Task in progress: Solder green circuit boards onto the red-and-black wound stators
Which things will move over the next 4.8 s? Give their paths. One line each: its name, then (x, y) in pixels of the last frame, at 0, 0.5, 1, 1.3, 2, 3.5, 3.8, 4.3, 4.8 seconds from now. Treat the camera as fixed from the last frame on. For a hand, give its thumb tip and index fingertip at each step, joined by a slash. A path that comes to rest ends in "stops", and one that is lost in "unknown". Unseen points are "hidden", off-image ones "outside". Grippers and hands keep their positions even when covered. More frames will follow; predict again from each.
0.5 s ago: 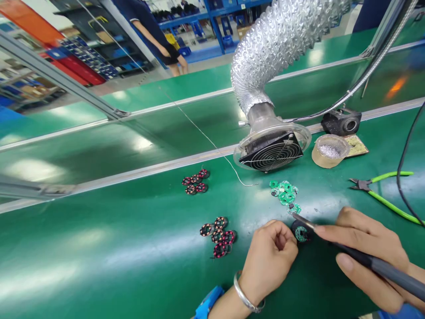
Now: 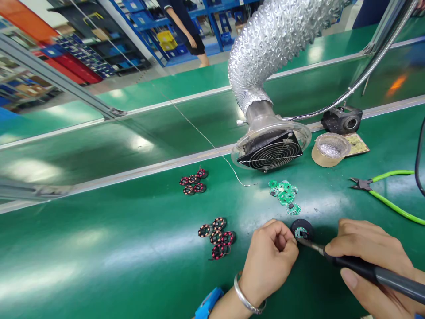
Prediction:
soldering iron: (369, 270) (366, 268) (366, 268) (370, 265) (329, 249) (338, 241) (335, 241) (333, 241) (338, 237)
green circuit board on stator: (301, 234) (301, 234) (301, 234) (300, 234) (300, 236) (307, 255) (306, 281) (305, 277) (305, 277)
red-and-black wound stator: (228, 238) (228, 238) (228, 238) (228, 238) (228, 238) (228, 238) (228, 238) (255, 239) (290, 233)
left hand: (290, 246)/(291, 250) (288, 245)/(291, 250) (290, 246)/(292, 249) (290, 247)/(292, 250) (290, 246)/(294, 251) (312, 273)/(309, 266) (300, 295)/(312, 271) (248, 250)/(266, 233) (298, 245)/(297, 226)
right hand: (343, 265)/(330, 261) (345, 265)/(328, 262) (343, 265)/(330, 263) (350, 261)/(334, 260) (308, 242)/(295, 233) (321, 231)/(305, 224) (319, 230)/(305, 224) (315, 232)/(302, 226) (324, 227)/(309, 221)

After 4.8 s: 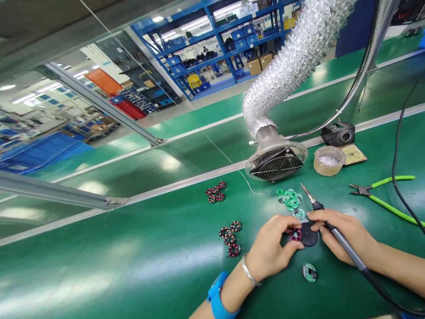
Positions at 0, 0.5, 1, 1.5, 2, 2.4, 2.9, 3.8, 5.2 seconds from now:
soldering iron: (337, 235) (347, 239) (346, 251) (345, 229) (344, 233) (338, 251) (331, 230) (329, 231) (382, 227)
red-and-black wound stator: (296, 233) (307, 234) (306, 233) (306, 232) (306, 232) hidden hidden hidden hidden
green ring circuit board: (299, 214) (299, 214) (299, 214) (299, 212) (295, 216) (303, 232) stops
left hand: (303, 244)/(301, 226) (304, 238)/(306, 242) (297, 238)/(302, 225) (289, 218)/(296, 216) (291, 217)/(300, 217) (305, 236)/(296, 206) (306, 256)/(315, 257) (299, 240)/(303, 239) (253, 202)/(258, 202)
right hand: (325, 227)/(310, 220) (326, 227)/(317, 225) (324, 244)/(320, 250) (321, 220)/(319, 219) (322, 225)/(316, 222) (320, 242)/(306, 241) (315, 237)/(304, 226) (313, 238)/(301, 225) (350, 218)/(341, 200)

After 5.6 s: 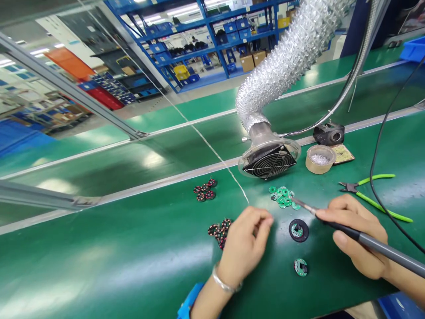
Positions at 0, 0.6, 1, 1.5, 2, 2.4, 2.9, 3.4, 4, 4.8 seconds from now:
soldering iron: (361, 237) (350, 254) (348, 253) stops
solder wire: (216, 154) (216, 164) (218, 165) (221, 167) (219, 165) (201, 172) (234, 154) (217, 166) stops
left hand: (266, 220)/(270, 223) (284, 245)/(293, 243) (284, 243)/(293, 246) (286, 241)/(294, 243) (278, 242)/(284, 237) (267, 233)/(273, 228) (268, 242)/(278, 237) (282, 243)/(289, 247) (283, 241)/(289, 244) (285, 243)/(293, 245)
right hand: (336, 234)/(319, 217) (337, 259)/(321, 251) (334, 260)/(320, 252) (335, 258)/(319, 249) (339, 256)/(323, 248) (336, 257)/(318, 248) (339, 256)/(321, 248) (337, 256)/(319, 246) (336, 255)/(318, 246) (339, 258)/(320, 247)

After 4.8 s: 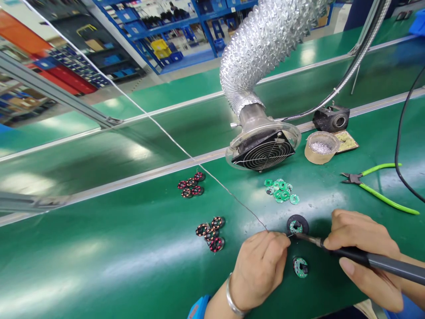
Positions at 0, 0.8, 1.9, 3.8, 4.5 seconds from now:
soldering iron: (363, 258) (363, 259) (364, 258) (391, 165) (369, 228)
left hand: (283, 243)/(292, 246) (283, 241)/(291, 245) (286, 243)/(296, 244) (260, 227)/(266, 222) (286, 236)/(288, 237)
right hand: (349, 265)/(328, 255) (347, 264)/(330, 259) (349, 263)/(330, 258) (361, 166)/(353, 152) (340, 223)/(334, 207)

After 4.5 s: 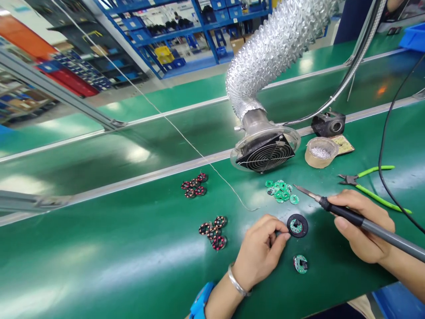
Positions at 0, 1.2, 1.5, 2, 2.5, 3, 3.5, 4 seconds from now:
soldering iron: (362, 222) (331, 244) (364, 244) (358, 251) (362, 248) (364, 248) (359, 249) hidden
right hand: (336, 219)/(330, 203) (312, 238)/(296, 224) (347, 246)/(327, 234) (345, 256)/(326, 249) (346, 252)/(331, 247) (349, 252)/(332, 247) (344, 252)/(327, 248) unknown

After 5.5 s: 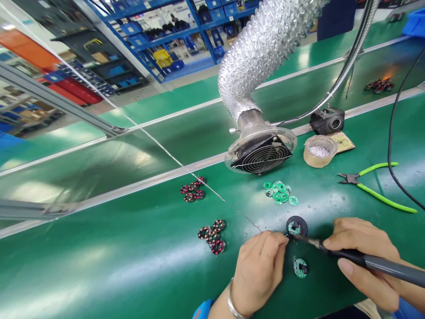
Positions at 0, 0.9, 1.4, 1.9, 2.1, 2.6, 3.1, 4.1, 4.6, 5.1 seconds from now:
soldering iron: (362, 260) (363, 261) (365, 258) (369, 259) (370, 258) (374, 192) (389, 181) (344, 242) (356, 219) (367, 220)
solder wire: (181, 165) (176, 170) (176, 169) (178, 170) (179, 167) (199, 161) stops
green-handled cutters: (366, 181) (366, 181) (366, 181) (366, 181) (366, 181) (366, 181) (370, 179) (321, 236) (338, 211) (347, 183)
left hand: (280, 242)/(287, 246) (271, 247)/(281, 246) (274, 249)/(286, 252) (273, 245)/(285, 247) (272, 245)/(282, 246) (284, 239)/(288, 240) (287, 232)/(288, 237) (287, 233)/(288, 237) (285, 235)/(287, 241) (286, 236)/(291, 242)
right hand: (346, 262)/(326, 254) (347, 264)/(328, 255) (348, 263)/(327, 253) (352, 263)/(333, 254) (352, 263)/(334, 255) (349, 175)/(344, 163) (367, 188)/(367, 171) (330, 234)/(318, 229) (339, 215)/(333, 205) (340, 204)/(331, 195)

